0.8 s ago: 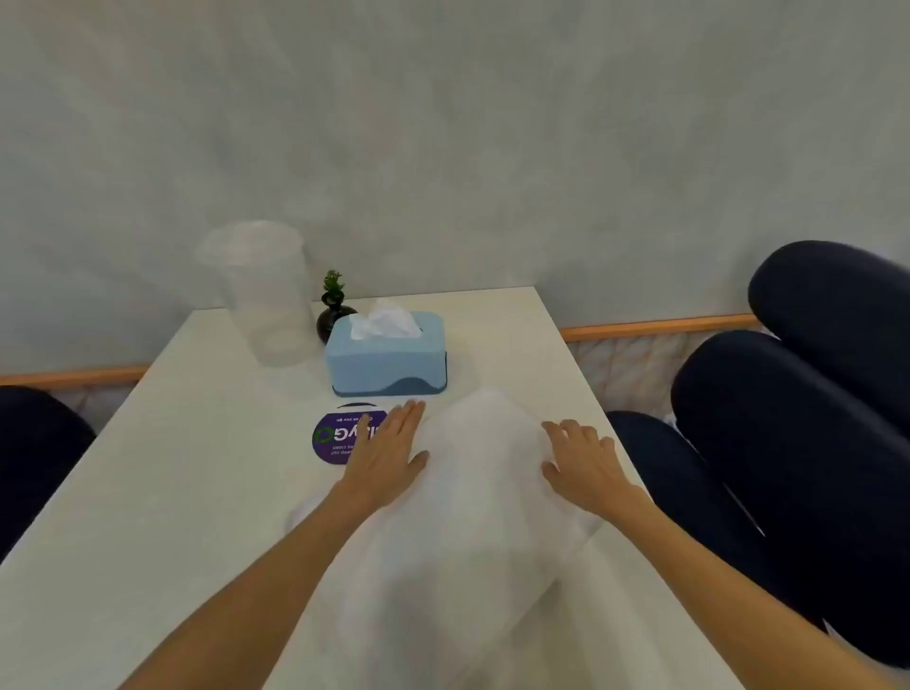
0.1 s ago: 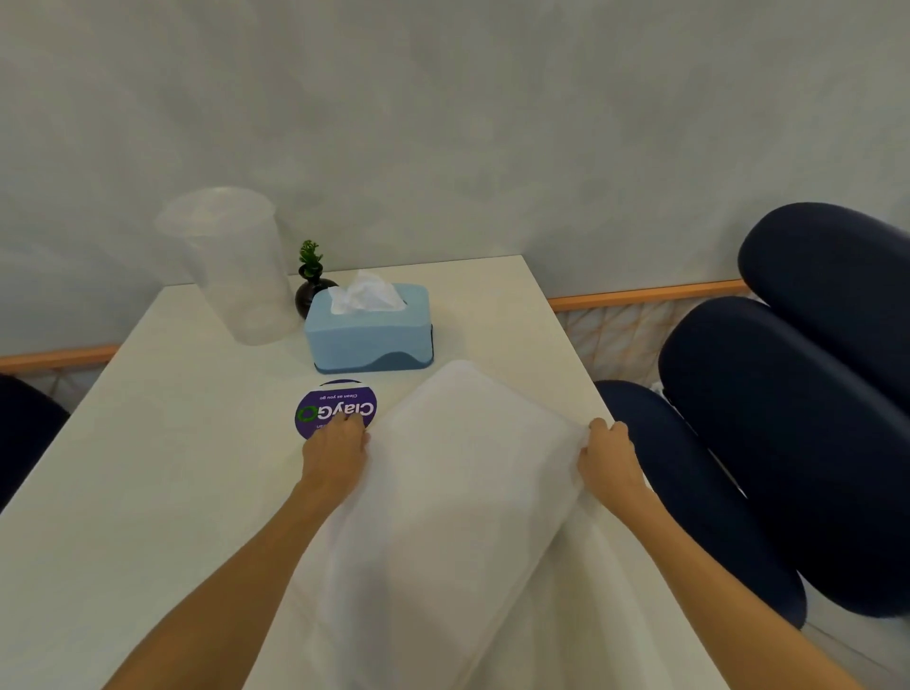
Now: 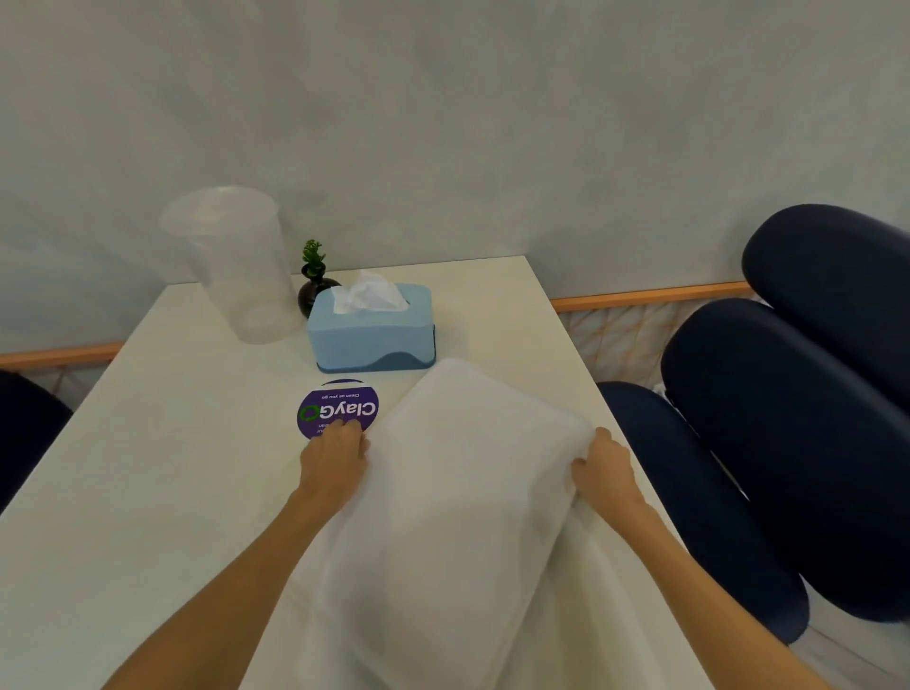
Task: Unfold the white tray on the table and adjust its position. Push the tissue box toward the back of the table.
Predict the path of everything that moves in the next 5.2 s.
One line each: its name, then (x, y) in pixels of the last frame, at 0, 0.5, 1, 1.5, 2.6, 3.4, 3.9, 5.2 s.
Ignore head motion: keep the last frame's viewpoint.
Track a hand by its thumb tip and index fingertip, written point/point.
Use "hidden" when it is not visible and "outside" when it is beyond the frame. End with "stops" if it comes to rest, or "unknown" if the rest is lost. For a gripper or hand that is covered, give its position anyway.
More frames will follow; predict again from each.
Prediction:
white plastic tray: (448, 515) (523, 516) (535, 499) (531, 498) (544, 494) stops
light blue tissue box: (373, 326) (373, 326) (373, 326) (373, 326) (367, 318) (391, 308) (458, 279) (472, 251)
left hand: (362, 435)/(354, 436) (415, 501)/(407, 490) (435, 485)/(424, 475) (426, 469)/(419, 467) (307, 323)/(299, 323) (344, 314)/(344, 316) (415, 279)/(416, 286) (437, 244)/(437, 257)
right hand: (582, 458)/(592, 442) (616, 436)/(610, 433) (612, 418)/(605, 428) (599, 401)/(599, 398) (409, 323)/(423, 320) (433, 306)/(443, 302) (494, 277)/(503, 276) (502, 245)/(508, 247)

